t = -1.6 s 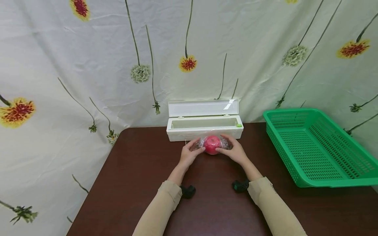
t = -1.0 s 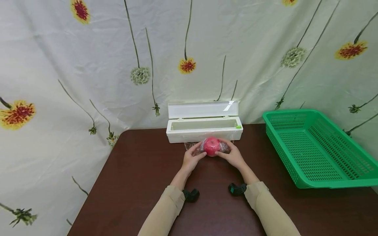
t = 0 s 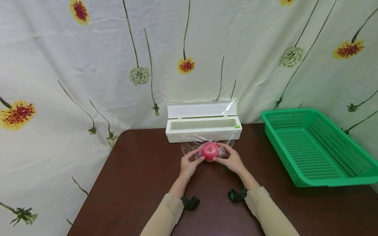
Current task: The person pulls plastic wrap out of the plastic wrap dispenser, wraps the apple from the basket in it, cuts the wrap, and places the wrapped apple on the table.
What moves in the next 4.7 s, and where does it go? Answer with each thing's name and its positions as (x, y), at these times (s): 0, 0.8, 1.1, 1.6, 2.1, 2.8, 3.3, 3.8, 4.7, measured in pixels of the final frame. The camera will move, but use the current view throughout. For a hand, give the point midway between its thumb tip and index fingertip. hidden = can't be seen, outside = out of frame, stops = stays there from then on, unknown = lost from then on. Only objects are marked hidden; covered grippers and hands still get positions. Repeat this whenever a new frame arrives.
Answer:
left hand: (195, 152) (195, 155) (194, 156) (193, 156) (192, 154) (192, 152) (191, 151) (192, 149) (189, 146)

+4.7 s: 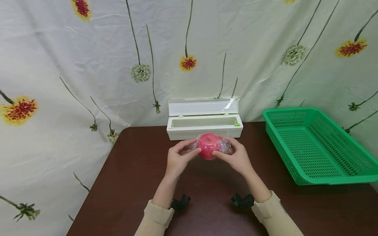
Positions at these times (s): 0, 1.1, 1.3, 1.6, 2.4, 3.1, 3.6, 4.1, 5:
red apple: (209, 146) (212, 146) (212, 146) (212, 146) (214, 147) (218, 147) (216, 148) (210, 152) (207, 152)
sheet of clear plastic wrap: (210, 146) (213, 146) (213, 146) (212, 147) (204, 147) (205, 147) (203, 148) (211, 152) (213, 153)
left hand: (191, 144) (192, 145) (191, 144) (189, 145) (175, 139) (168, 137) (167, 135) (197, 143) (200, 145)
right hand: (209, 144) (208, 145) (208, 145) (208, 145) (210, 145) (213, 145) (212, 146) (204, 150) (202, 151)

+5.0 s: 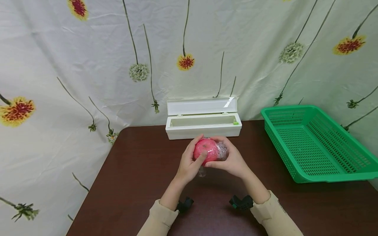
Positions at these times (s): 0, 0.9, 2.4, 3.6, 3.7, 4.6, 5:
red apple: (206, 151) (203, 151) (199, 149) (208, 155) (209, 156) stops
left hand: (199, 144) (199, 146) (193, 143) (204, 149) stops
right hand: (201, 150) (203, 148) (223, 136) (217, 136) (214, 138) (207, 139) (208, 139)

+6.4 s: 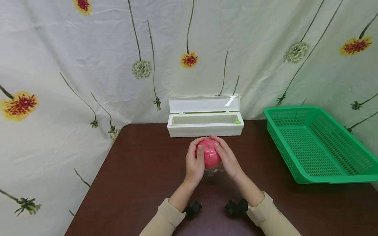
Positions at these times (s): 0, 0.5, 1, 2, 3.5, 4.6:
left hand: (197, 142) (191, 140) (197, 140) (205, 145) stops
right hand: (205, 140) (200, 148) (203, 150) (208, 141) (212, 137) (207, 142)

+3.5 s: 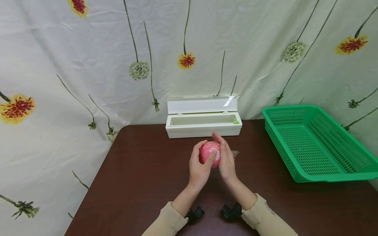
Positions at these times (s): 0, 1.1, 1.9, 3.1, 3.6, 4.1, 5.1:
right hand: (210, 137) (205, 143) (206, 145) (204, 151) (205, 149) (208, 142) (212, 134)

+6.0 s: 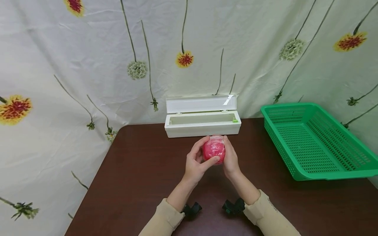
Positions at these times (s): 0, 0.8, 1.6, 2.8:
red apple: (214, 150) (211, 148) (202, 142) (207, 142)
sheet of clear plastic wrap: (214, 149) (212, 147) (203, 140) (208, 140)
left hand: (207, 146) (201, 142) (191, 139) (196, 142)

